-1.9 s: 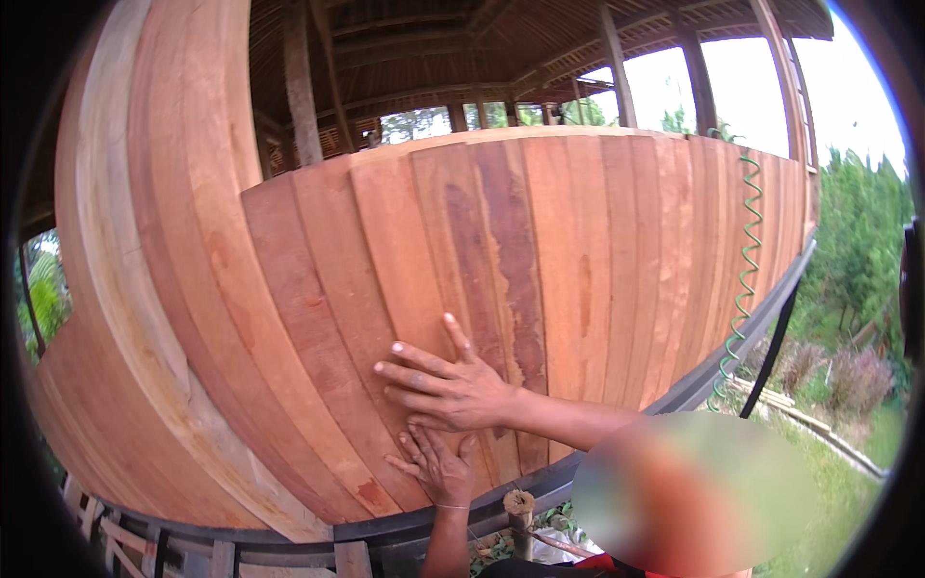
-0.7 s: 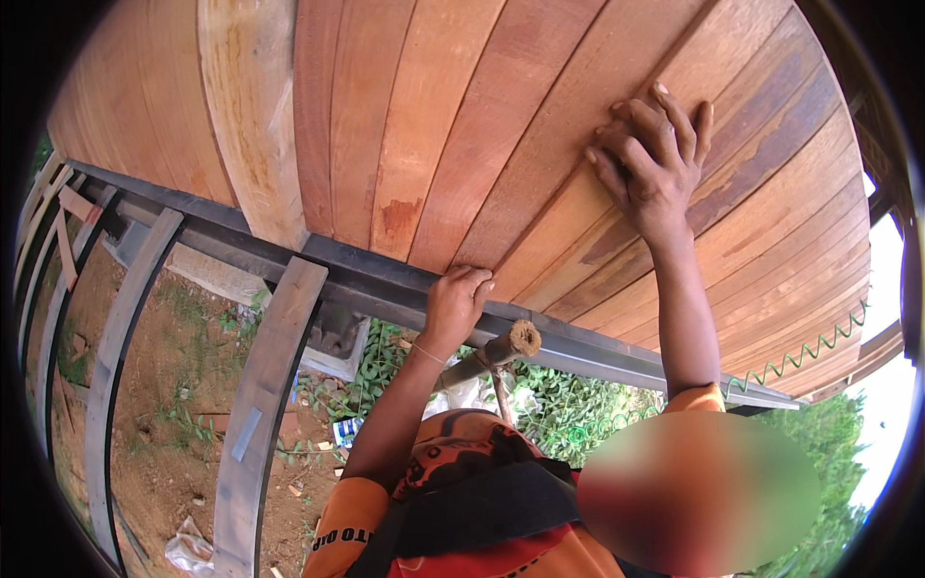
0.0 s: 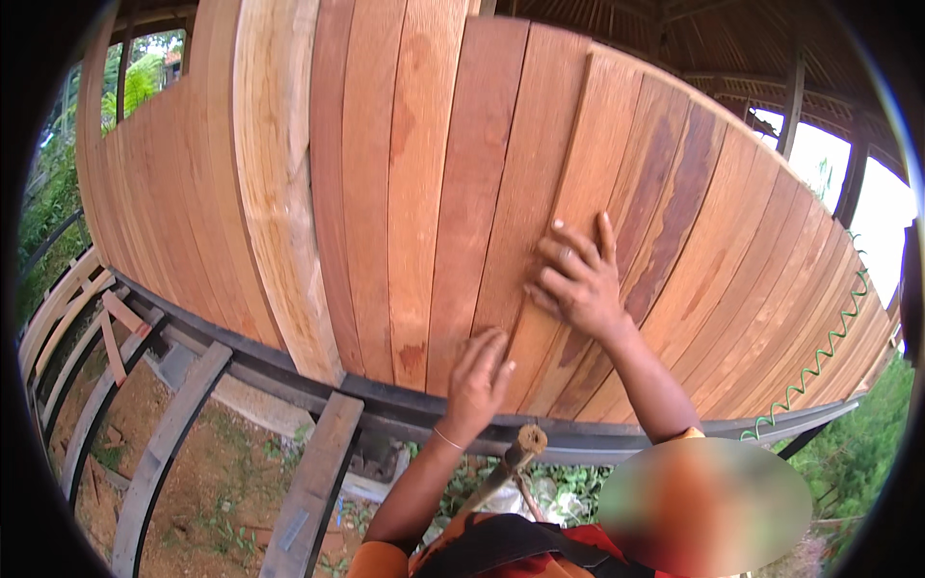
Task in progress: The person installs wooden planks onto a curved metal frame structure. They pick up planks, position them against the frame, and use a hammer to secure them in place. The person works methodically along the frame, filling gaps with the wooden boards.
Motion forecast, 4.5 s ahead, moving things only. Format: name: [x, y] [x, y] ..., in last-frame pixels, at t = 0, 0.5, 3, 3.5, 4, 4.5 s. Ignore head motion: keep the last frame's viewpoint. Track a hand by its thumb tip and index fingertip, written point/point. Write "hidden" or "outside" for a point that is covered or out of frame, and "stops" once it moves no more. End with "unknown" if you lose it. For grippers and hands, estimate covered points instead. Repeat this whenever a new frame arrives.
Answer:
light orange wooden plank: [568, 231] [570, 208] [557, 266] [390, 252] [234, 415] [265, 418]
left hand: [508, 362]/[499, 333] [551, 357]/[524, 302] [530, 358]/[507, 338] [457, 396]/[428, 380] [257, 418]/[253, 425] [279, 419]/[252, 430]

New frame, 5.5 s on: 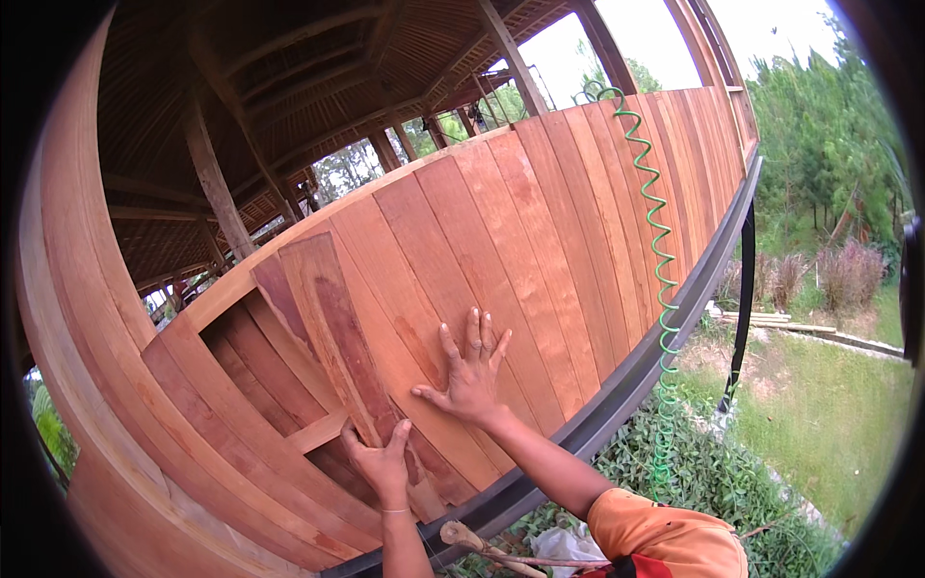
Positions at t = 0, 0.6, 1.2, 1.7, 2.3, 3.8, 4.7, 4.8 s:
pair of dark-streaked planks: [347, 368] [327, 379] [354, 350] [368, 339] [396, 330] outside hidden hidden
left hand: [405, 423]/[354, 411] [391, 426]/[337, 411] [394, 379]/[343, 380] [447, 380]/[387, 367] [461, 347]/[402, 355] outside outside/[338, 543] [414, 512]/[400, 468]
right hand: [413, 391]/[440, 325] [449, 385]/[472, 326] [457, 377]/[474, 329] [497, 364]/[537, 301] [511, 346]/[548, 293] unknown

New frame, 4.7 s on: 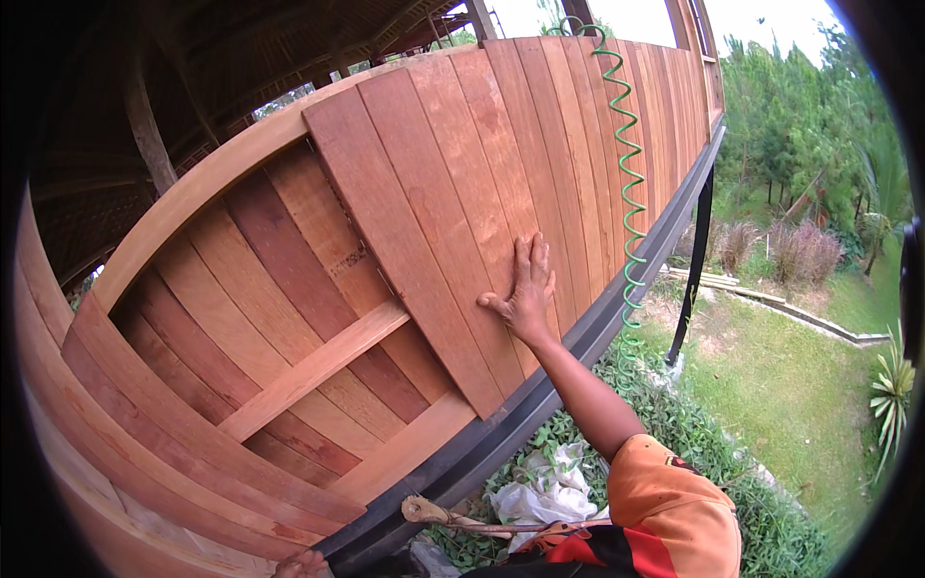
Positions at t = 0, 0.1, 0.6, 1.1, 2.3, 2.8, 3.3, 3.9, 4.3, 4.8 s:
bunch of reddish-brown planks: [426, 253] [426, 253] [414, 252] [464, 216] [281, 440] outside outside outside stops
left hand: outside/[285, 557] [363, 519]/[336, 459] [452, 341]/[422, 333] [477, 323]/[461, 311] [462, 492]/[415, 459] outside outside unknown
right hand: [465, 303]/[513, 240] [451, 307]/[504, 242] [462, 313]/[517, 235] [468, 321]/[518, 254] [490, 485]/[434, 408] outside outside outside outside outside

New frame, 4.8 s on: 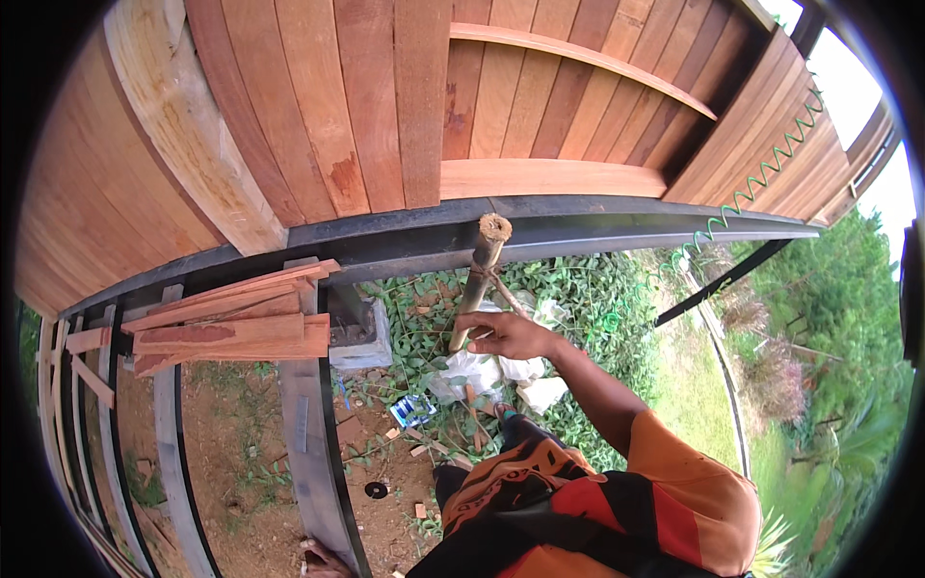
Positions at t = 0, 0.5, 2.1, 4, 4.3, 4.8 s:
left hand: [313, 536]/[319, 550] [357, 443]/[349, 454] [325, 536]/[329, 554] outside outside outside
right hand: [465, 352]/[455, 325] [503, 207]/[520, 114] outside outside outside outside

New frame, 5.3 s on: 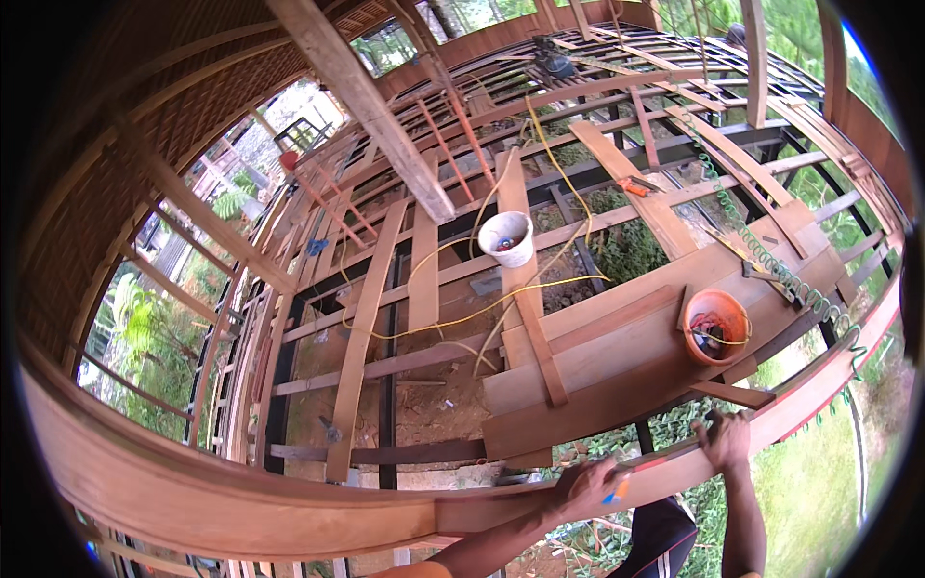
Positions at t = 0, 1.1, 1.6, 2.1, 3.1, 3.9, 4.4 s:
orange and blue tape measure: [616, 488] [680, 475] [666, 472] hidden hidden hidden hidden
left hand: [624, 473]/[610, 473] [698, 447]/[674, 461] [703, 442]/[664, 462] [740, 417]/[717, 411] [775, 252]/[758, 256] [667, 180]/[648, 187] [648, 165]/[634, 177]
right hand: [696, 425]/[713, 422] [793, 385]/[796, 372] [793, 368]/[797, 372] [788, 355]/[792, 364] [788, 348]/[794, 357] [792, 356]/[793, 358] [797, 356]/[799, 365]

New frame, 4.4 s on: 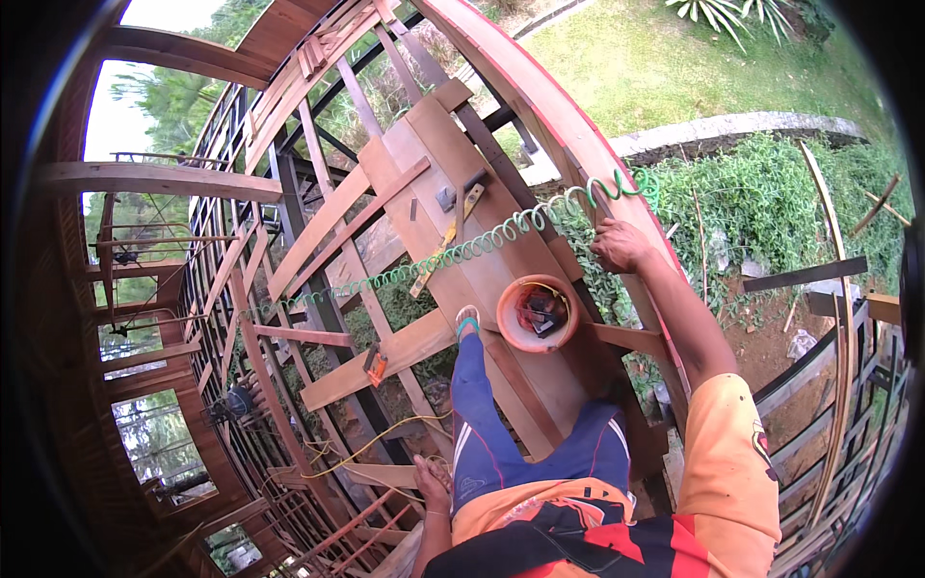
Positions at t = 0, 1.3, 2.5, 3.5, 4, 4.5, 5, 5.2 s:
wooden-handled hammer: [460, 217] [476, 233] [542, 411] [655, 544] [663, 527] [668, 518] [706, 493] [715, 490]
short wooden block: hidden hidden hidden [712, 387] [724, 427] [730, 447] [704, 379] [699, 381]
orange and blue tape measure: hidden [424, 346] hidden [647, 424] [671, 434] [689, 442] [685, 374] [679, 384]
left hand: [412, 457]/[432, 475] [455, 320]/[449, 338] [502, 346]/[505, 334] [677, 420]/[698, 385] [711, 441]/[705, 423] [712, 460]/[724, 432] [704, 398]/[708, 379] [701, 397]/[702, 382]
right hand: [597, 261]/[606, 255] [472, 236]/[474, 230] [537, 433]/[543, 429] [649, 552]/[651, 539] [649, 542]/[651, 532] [649, 529]/[647, 524] [693, 503]/[694, 494] [706, 498]/[705, 492]

